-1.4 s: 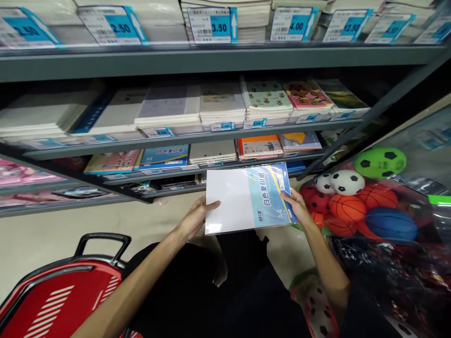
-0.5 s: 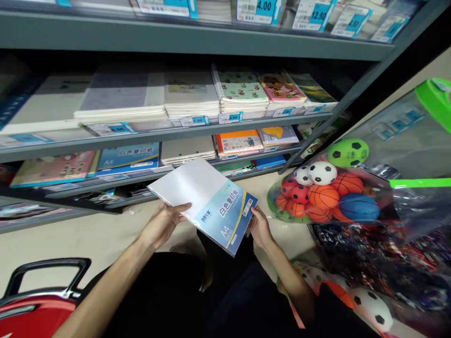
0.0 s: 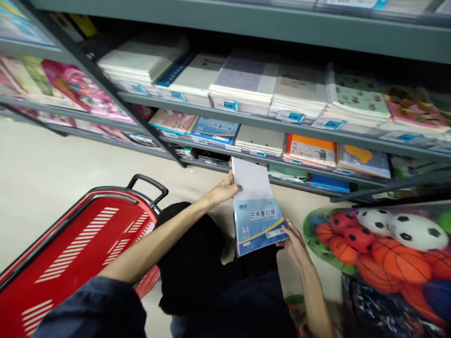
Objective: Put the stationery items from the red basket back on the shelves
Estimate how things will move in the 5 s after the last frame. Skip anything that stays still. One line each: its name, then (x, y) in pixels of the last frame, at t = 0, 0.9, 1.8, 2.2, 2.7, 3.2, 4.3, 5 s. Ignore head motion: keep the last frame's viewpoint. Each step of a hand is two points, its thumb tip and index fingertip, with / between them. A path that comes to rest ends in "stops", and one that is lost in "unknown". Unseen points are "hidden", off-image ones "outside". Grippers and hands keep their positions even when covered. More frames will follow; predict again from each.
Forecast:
blue and white A4 copy paper pack: (256, 207) (227, 151) (215, 134) (215, 130) stops
left hand: (241, 190)/(245, 174) (208, 181)/(205, 158) (198, 134)/(199, 130) (196, 136)/(198, 134) (188, 136)/(190, 136) (193, 135)/(191, 137) (195, 137)/(195, 137) (194, 135)/(198, 134)
right hand: (281, 225)/(278, 221) (245, 171)/(251, 158) (225, 142)/(226, 138) (225, 142)/(226, 138) (207, 142)/(207, 141) (201, 137)/(205, 141) (204, 137)/(206, 138) (216, 138)/(214, 136)

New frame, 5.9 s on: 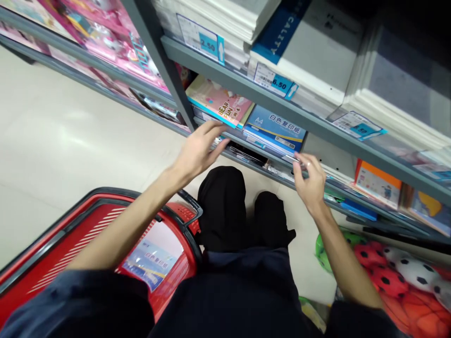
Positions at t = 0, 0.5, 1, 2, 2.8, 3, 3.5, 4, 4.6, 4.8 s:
blue and white A4 copy paper pack: (154, 256) (154, 260) (153, 263) (188, 280) (292, 238) (301, 204) (282, 130) stops
right hand: (294, 165)/(289, 155) (262, 231)/(257, 225) (277, 229)/(273, 223) (241, 252)/(237, 231) (313, 257)/(315, 217) (317, 233)/(326, 195) (293, 142)/(303, 127) (286, 153)/(291, 142) stops

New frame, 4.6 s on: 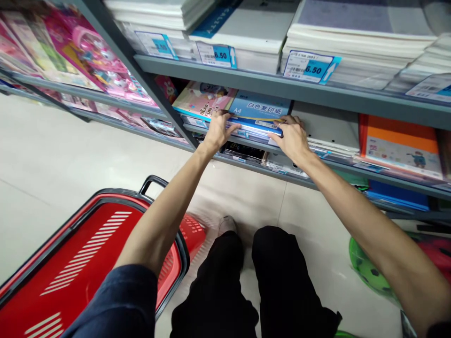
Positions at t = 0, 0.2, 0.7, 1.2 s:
left hand: (239, 123)/(234, 117) (240, 124)/(234, 116) (233, 126)/(229, 127) (220, 129)/(220, 130)
right hand: (265, 132)/(270, 125) (266, 131)/(271, 125) (245, 134)/(244, 132) (237, 143)/(241, 131)

